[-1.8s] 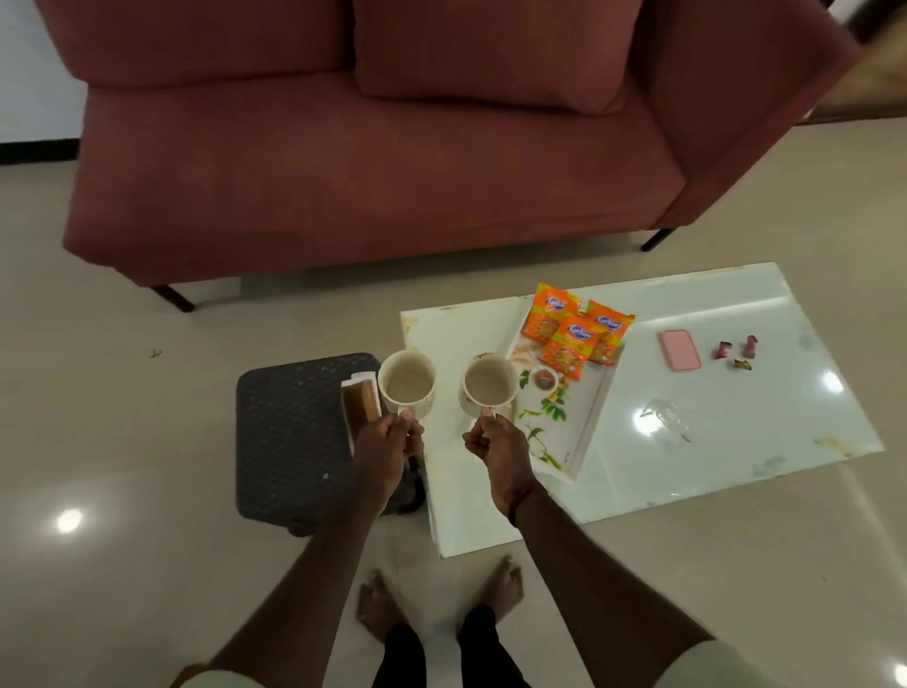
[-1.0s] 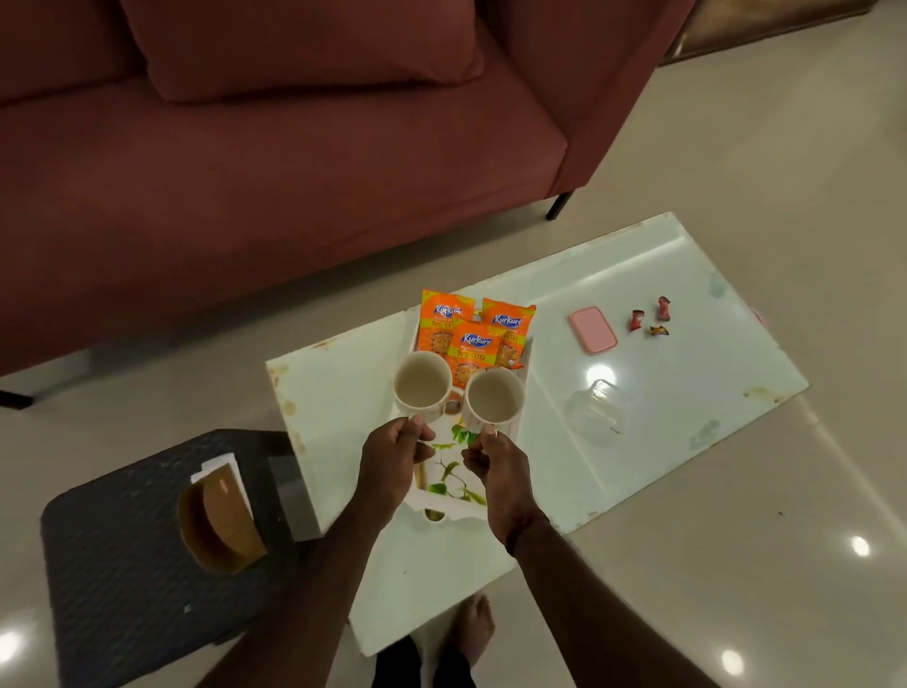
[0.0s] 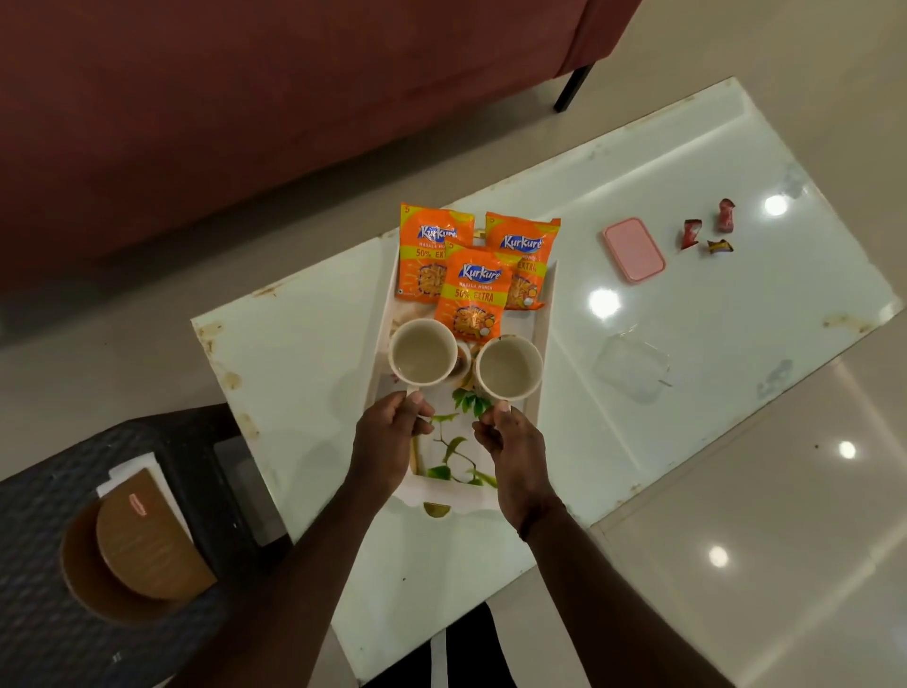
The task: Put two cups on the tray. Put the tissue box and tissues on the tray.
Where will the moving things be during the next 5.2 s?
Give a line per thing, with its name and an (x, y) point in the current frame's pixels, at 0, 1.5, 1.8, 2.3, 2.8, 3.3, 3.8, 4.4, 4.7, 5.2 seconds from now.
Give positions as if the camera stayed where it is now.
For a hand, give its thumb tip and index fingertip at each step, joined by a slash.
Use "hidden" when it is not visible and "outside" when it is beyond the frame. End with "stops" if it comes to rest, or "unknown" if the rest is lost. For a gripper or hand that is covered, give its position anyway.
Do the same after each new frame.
wooden tissue holder: (135, 548) (135, 548) (135, 548) (135, 548) (135, 554) (124, 572) (247, 533) (416, 482) (449, 462) (450, 458)
left hand: (411, 390)/(427, 414) (380, 476)/(353, 453) (313, 548)/(280, 522) outside (85, 554)/(119, 497) (57, 579)/(99, 516) (184, 558)/(198, 499) (370, 497)/(374, 446) (404, 473)/(407, 430) (408, 466)/(410, 424)
right hand: (501, 403)/(482, 423) (480, 451)/(525, 426) (390, 497)/(437, 441) (68, 677)/(156, 535) (85, 638)/(134, 569) (79, 643)/(126, 582) (244, 594)/(268, 529) (431, 525)/(448, 472) (469, 499)/(482, 451) (469, 493)/(488, 441)

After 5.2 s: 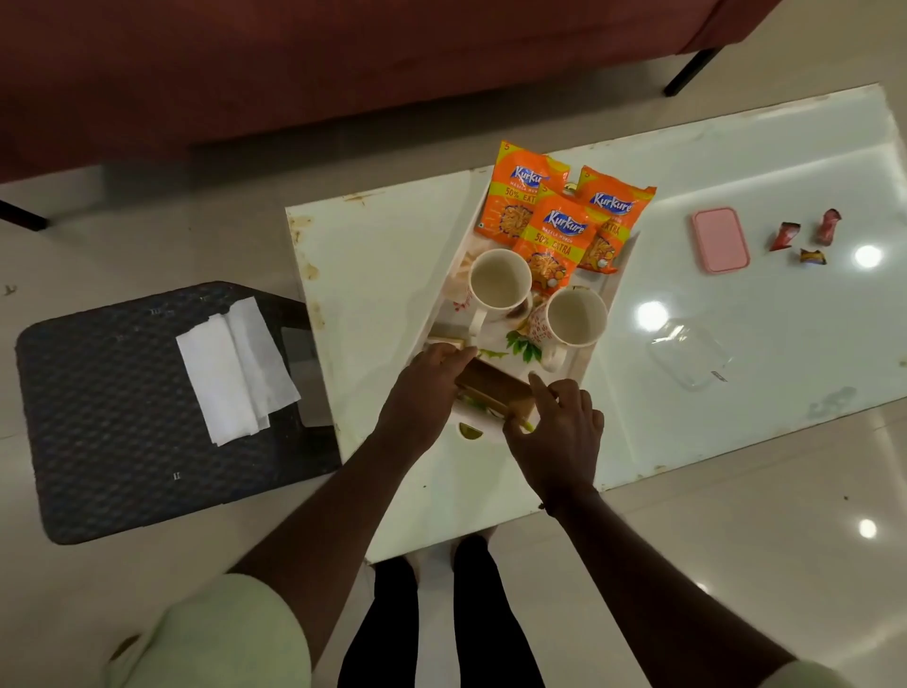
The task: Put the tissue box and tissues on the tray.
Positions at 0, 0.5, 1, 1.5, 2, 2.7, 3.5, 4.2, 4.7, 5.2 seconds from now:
white paper tissues: (235, 370) (235, 370) (235, 370) (223, 371) (208, 364) (221, 366) (384, 416) (499, 401) (500, 381) (494, 389)
left hand: (456, 382)/(467, 346) (317, 390)/(294, 356) (185, 417)/(138, 393) (214, 402)/(184, 394) (190, 381)/(200, 386) (230, 363)/(224, 372) (388, 406)/(390, 395) (465, 451)/(478, 361) (448, 366)/(467, 356) (436, 361)/(458, 360)
right hand: (506, 421)/(535, 379) (319, 391)/(349, 335) (202, 414)/(246, 353) (210, 400)/(278, 365) (190, 399)/(218, 372) (222, 442)/(206, 414) (400, 449)/(404, 430) (537, 422)/(538, 407) (533, 407)/(533, 395) (530, 415)/(531, 399)

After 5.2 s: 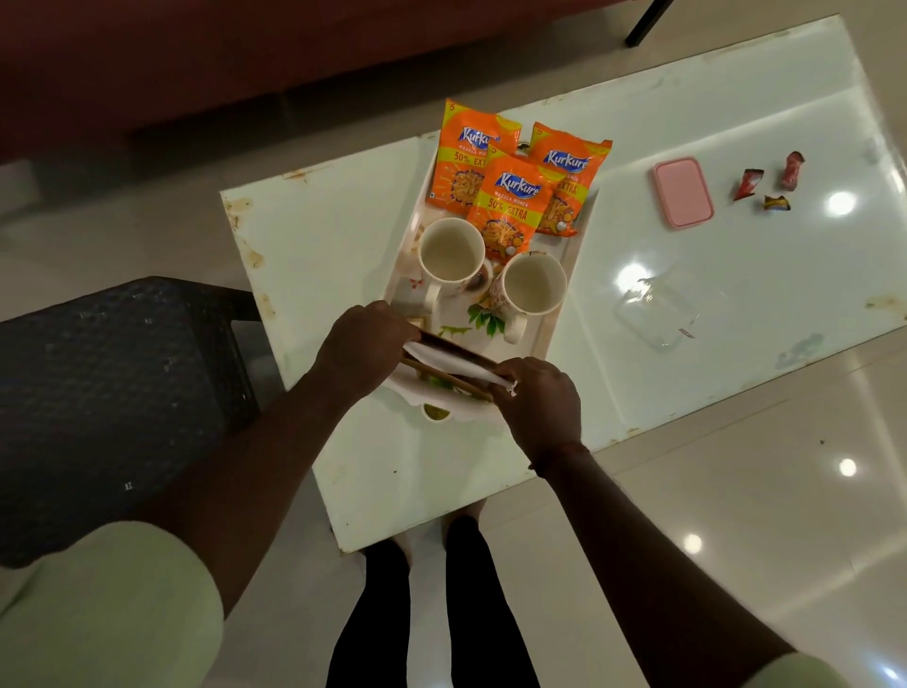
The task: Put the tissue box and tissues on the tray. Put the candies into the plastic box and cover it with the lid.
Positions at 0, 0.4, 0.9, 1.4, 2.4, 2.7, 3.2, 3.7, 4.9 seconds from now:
white floral mug: (451, 255) (451, 255) (451, 255) (451, 255) (451, 255) (451, 257) (474, 221) (471, 201) (470, 205)
white floral mug: (530, 287) (530, 287) (530, 287) (530, 287) (530, 287) (529, 289) (533, 289) (506, 283) (501, 283)
wooden tissue holder: (453, 366) (453, 366) (453, 366) (453, 366) (453, 366) (449, 360) (423, 317) (402, 279) (399, 282)
white paper tissues: (456, 366) (450, 366) (450, 366) (450, 366) (450, 366) (447, 365) (418, 322) (393, 280) (394, 292)
white serving tray with leaf print: (482, 284) (482, 284) (482, 284) (482, 284) (483, 283) (485, 281) (499, 259) (493, 243) (489, 255)
left hand: (391, 343)/(415, 339) (376, 368)/(372, 327) (443, 348)/(390, 327) (413, 405)/(391, 418) (434, 426)/(437, 408) (428, 405)/(440, 402) (379, 344)/(378, 346) (349, 290)/(345, 296) (369, 275)/(324, 248)
right hand: (495, 390)/(495, 374) (519, 406)/(534, 379) (603, 285)/(626, 228) (587, 131)/(594, 82) (531, 130)/(537, 149) (529, 143)/(533, 162) (597, 171)/(597, 180) (615, 196)/(610, 206) (638, 186)/(645, 165)

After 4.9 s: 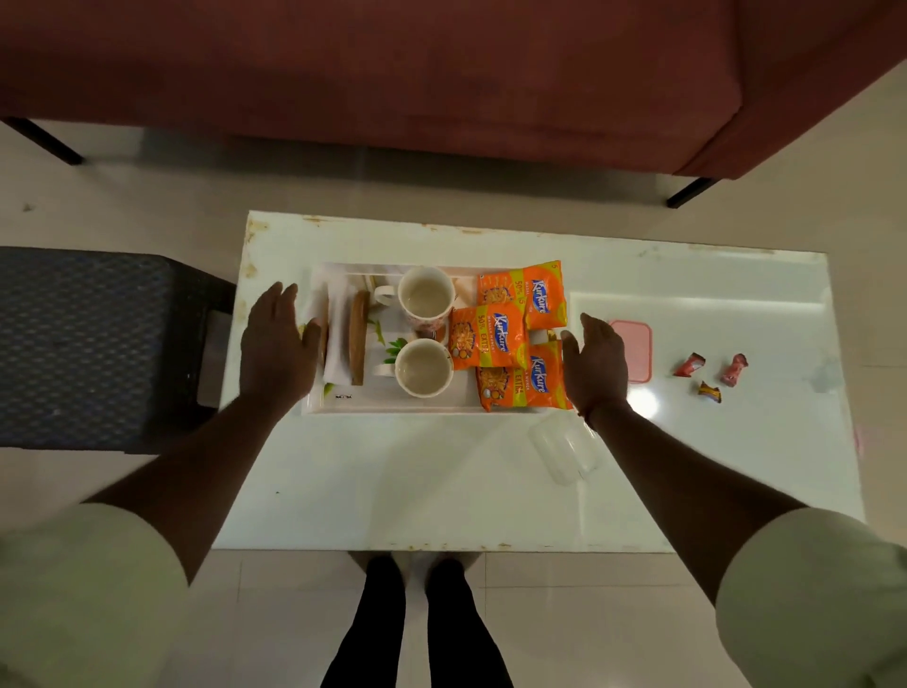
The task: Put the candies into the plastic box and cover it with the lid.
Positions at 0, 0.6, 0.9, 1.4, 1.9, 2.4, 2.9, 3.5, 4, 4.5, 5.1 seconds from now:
wrapped candies: (711, 376) (711, 376) (711, 376) (711, 376) (711, 376) (711, 376) (711, 376) (696, 395) (689, 405) (633, 445) (628, 436)
clear plastic box: (565, 447) (565, 447) (565, 447) (565, 447) (565, 447) (565, 447) (565, 447) (608, 436) (620, 431) (608, 437) (616, 439)
left hand: (311, 321)/(286, 287) (441, 384)/(395, 305) (498, 418)/(454, 330) (642, 415)/(604, 328) (713, 436)/(668, 351) (671, 499)/(608, 397) (628, 489)/(587, 411) (648, 476)/(613, 399) (655, 472)/(619, 391) (638, 471)/(599, 398) (639, 470)/(602, 400)
right hand: (568, 333)/(586, 318) (567, 375)/(619, 302) (601, 407)/(668, 322) (776, 417)/(844, 332) (820, 419)/(883, 343) (745, 433)/(776, 348) (697, 410)/(700, 362) (709, 394)/(692, 389) (689, 409)/(682, 401) (640, 444)/(629, 440) (640, 413)/(641, 379)

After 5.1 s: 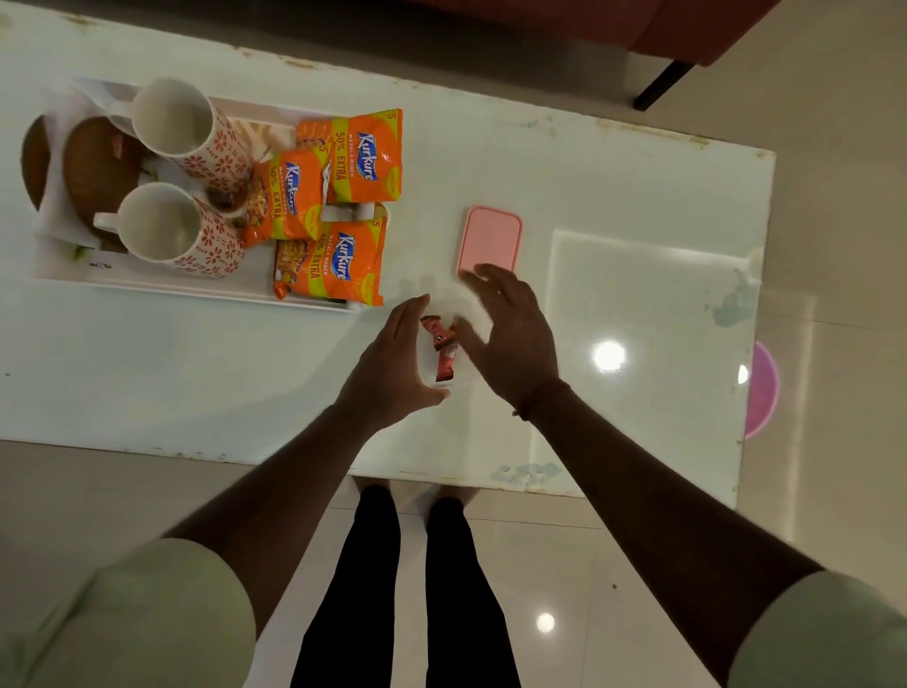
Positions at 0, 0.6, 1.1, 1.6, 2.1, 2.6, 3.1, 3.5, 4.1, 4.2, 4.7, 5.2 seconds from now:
pink plastic lid: (489, 243) (477, 240) (511, 247) (480, 311) (447, 339) (449, 344) stops
left hand: (459, 389)/(427, 299) (457, 390)/(427, 300) (453, 381)/(403, 306) (398, 337)/(404, 338) (415, 344)/(416, 343) (418, 345)/(418, 343) (419, 344)/(417, 345) (429, 372)/(424, 372) (436, 377)/(425, 374) (436, 346)/(417, 344) (414, 309)/(411, 311) (420, 351)/(414, 351)
right hand: (458, 315)/(468, 272) (440, 258)/(502, 229) (532, 251)/(524, 259) (504, 320)/(511, 303) (477, 335)/(480, 326) (478, 340)/(476, 332) (470, 338)/(469, 338) (474, 364)/(475, 361) (469, 358)/(479, 355) (473, 329)/(482, 329) (471, 308)/(459, 306) (469, 350)/(469, 345)

